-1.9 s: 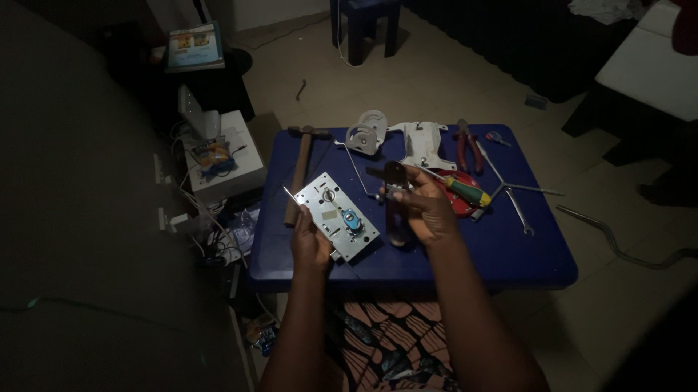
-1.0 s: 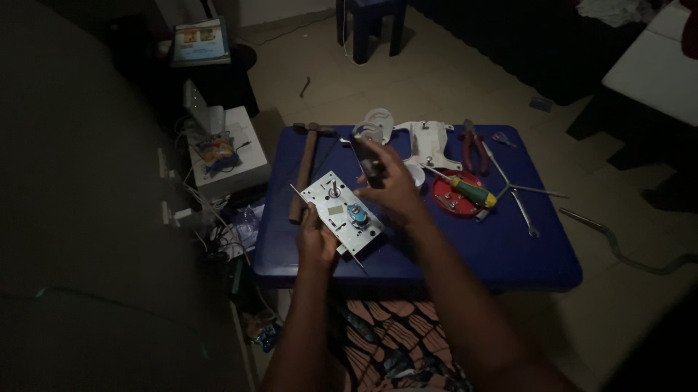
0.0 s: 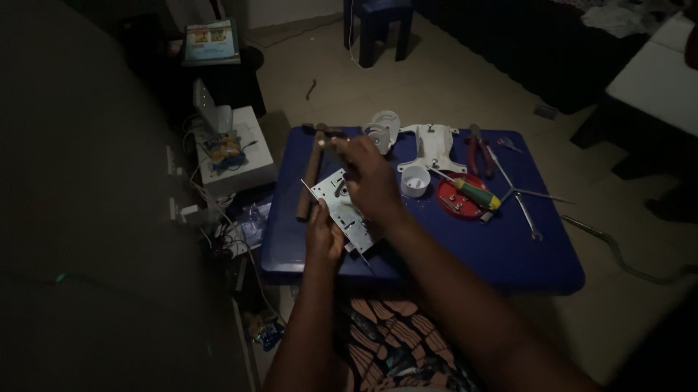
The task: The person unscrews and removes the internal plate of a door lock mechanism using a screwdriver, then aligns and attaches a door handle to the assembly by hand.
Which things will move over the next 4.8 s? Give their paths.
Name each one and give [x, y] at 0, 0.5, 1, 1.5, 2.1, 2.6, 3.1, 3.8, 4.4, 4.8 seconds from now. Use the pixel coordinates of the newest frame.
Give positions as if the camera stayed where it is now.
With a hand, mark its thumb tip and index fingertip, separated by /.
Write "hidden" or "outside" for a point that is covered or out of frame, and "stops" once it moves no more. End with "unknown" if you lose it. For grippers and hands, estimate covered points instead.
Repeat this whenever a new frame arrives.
silver mortise lock body: [345, 212] [356, 198] [358, 190] stops
door handle with long brass backplate: [338, 150] [445, 173] [439, 182] [437, 196] [433, 206] [428, 209] [425, 210] [411, 208] [392, 216] [384, 221]
square metal spindle rod: [340, 188] [407, 189] [404, 198] [401, 207] [410, 200] [411, 203] [409, 206] [403, 208] hidden hidden
left hand: [319, 201]/[331, 196] [329, 176]/[333, 174] [337, 167]/[323, 156] [360, 174]/[344, 157] [394, 209]/[393, 209] [398, 212]/[395, 208] [397, 218]/[394, 208] [398, 217]/[391, 212] [380, 214]/[380, 207] [375, 216]/[362, 185]
right hand: [350, 179]/[334, 140] [425, 180]/[450, 144] [420, 185]/[444, 152] [419, 193]/[436, 164] [456, 179]/[433, 183] [445, 185]/[427, 174] [438, 188]/[423, 176] [419, 194]/[406, 180] [411, 211]/[417, 179] [403, 225]/[410, 209]

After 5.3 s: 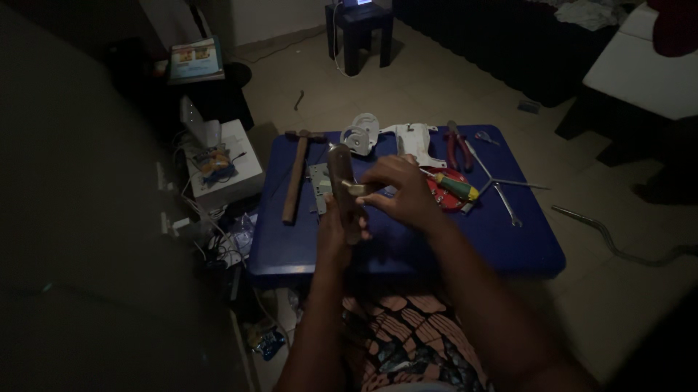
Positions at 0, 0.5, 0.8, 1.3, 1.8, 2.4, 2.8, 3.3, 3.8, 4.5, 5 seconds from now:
door handle with long brass backplate: [345, 192] [352, 174] [363, 176] [368, 172] [364, 170] [369, 171] [368, 167] [360, 170] [364, 173] [362, 166] [356, 177]
left hand: [324, 193]/[362, 204] [338, 175]/[366, 187] [346, 174]/[371, 194] [352, 174]/[374, 195] [349, 173]/[373, 193] [354, 174]/[379, 189] [354, 171]/[380, 189] [347, 177]/[373, 190] [346, 183]/[376, 187] [295, 183]/[296, 180] [323, 196]/[316, 187]
right hand: [358, 206]/[366, 184] [362, 187]/[367, 196] [380, 193]/[392, 175] [382, 183]/[380, 194] [389, 188]/[396, 143] [379, 182]/[383, 193] [385, 176]/[398, 155] [368, 182]/[378, 183] [371, 191]/[381, 175] [351, 168]/[354, 179] [345, 180]/[347, 189]

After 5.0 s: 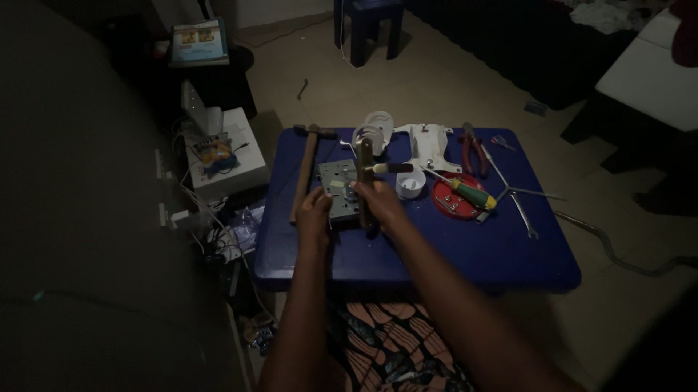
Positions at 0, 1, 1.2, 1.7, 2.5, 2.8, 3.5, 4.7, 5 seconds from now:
door handle with long brass backplate: [366, 181] [372, 180] [372, 181] [368, 177] [365, 180] [362, 179] [357, 183] [352, 179] [348, 179]
right hand: [355, 183]/[356, 192] [360, 188]/[363, 202] [357, 186]/[360, 199] [356, 185]/[365, 191] [351, 188]/[365, 196] [347, 189]/[370, 190] [358, 197]/[365, 183] [344, 213]/[353, 194] [345, 215]/[355, 197]

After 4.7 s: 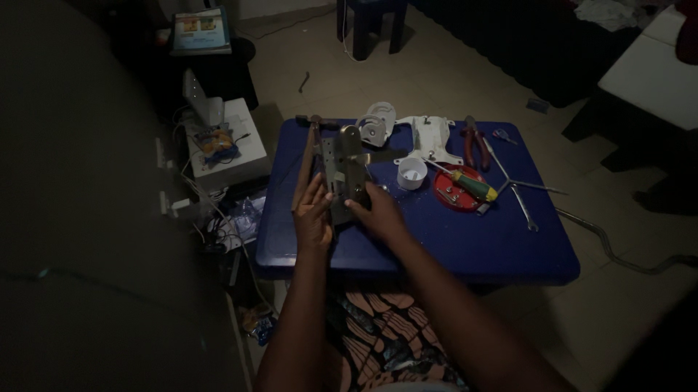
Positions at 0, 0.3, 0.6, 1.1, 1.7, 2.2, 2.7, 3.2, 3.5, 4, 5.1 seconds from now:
silver mortise lock body: [337, 181] [332, 182] [331, 181] [330, 185] [350, 167] [351, 165] [346, 173] [340, 176] [342, 182] stops
door handle with long brass backplate: [354, 170] [351, 169] [350, 173] [354, 178] [377, 165] [376, 161] [372, 166] [363, 172] [366, 178] stops
left hand: [332, 197]/[321, 176] [338, 196]/[321, 173] [352, 200]/[320, 173] [355, 199]/[339, 177] [378, 189]/[364, 172] [375, 184]/[363, 166] [374, 188]/[361, 169] [369, 191]/[354, 174] stops
right hand: [346, 204]/[355, 185] [347, 205]/[357, 188] [353, 211]/[360, 186] [357, 219]/[362, 195] [375, 182]/[399, 162] [370, 164]/[389, 169] [377, 177]/[389, 158] [364, 171]/[377, 168] [383, 180]/[394, 149] [372, 174]/[394, 180] [382, 171]/[395, 149]

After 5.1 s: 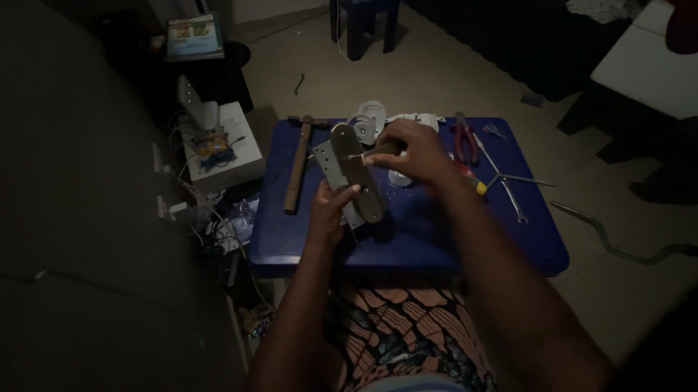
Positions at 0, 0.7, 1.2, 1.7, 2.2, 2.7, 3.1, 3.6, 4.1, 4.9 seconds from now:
door handle with long brass backplate: [357, 172] [351, 168] [357, 161] [356, 167] [358, 163] [365, 165] [363, 162] [347, 167] [335, 161] [349, 149]
left hand: [356, 189]/[344, 170] [353, 184]/[340, 165] [358, 179]/[341, 157] [358, 186]/[345, 168] [362, 179]/[342, 162] [364, 184]/[347, 165] [364, 182]/[346, 163] [349, 186]/[333, 173] [328, 184]/[330, 175] [325, 185]/[326, 175]
right hand: [368, 166]/[380, 144] [361, 165]/[385, 159] [359, 163]/[380, 156] [359, 172]/[379, 158] [360, 164]/[387, 169] [361, 172]/[384, 157] [357, 163]/[380, 166] [363, 174]/[381, 149] [346, 195]/[356, 165] [361, 190]/[371, 166]

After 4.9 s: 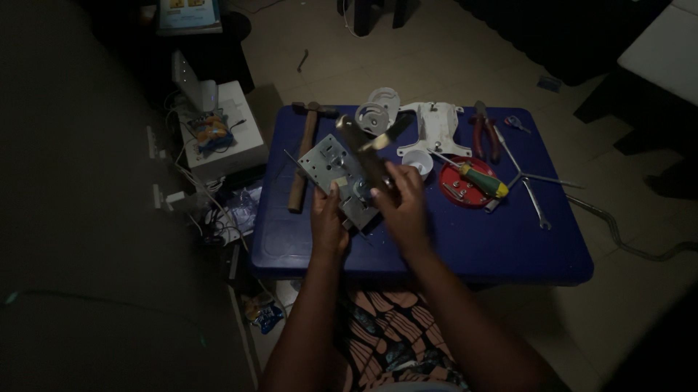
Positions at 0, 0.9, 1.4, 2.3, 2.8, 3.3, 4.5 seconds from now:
silver mortise lock body: [338, 181] [327, 191] [324, 191] [322, 179] [339, 188] [326, 191] [328, 191]
door handle with long brass backplate: [368, 156] [348, 114] [320, 131] [331, 134] stops
square metal spindle rod: [336, 163] [312, 167] [311, 169] [327, 167] [350, 151] [355, 144] [399, 143]
left hand: [334, 184]/[335, 171] [305, 189]/[322, 179] [304, 189]/[320, 179] [320, 187]/[327, 174] [325, 187]/[329, 176] [288, 197]/[317, 183] [291, 195]/[317, 184]
right hand: [374, 193]/[386, 165] [358, 152]/[357, 116] [335, 163]/[333, 137] [327, 174]/[329, 161] [373, 149]/[371, 140] [371, 157]/[372, 149] [405, 150]/[408, 145]

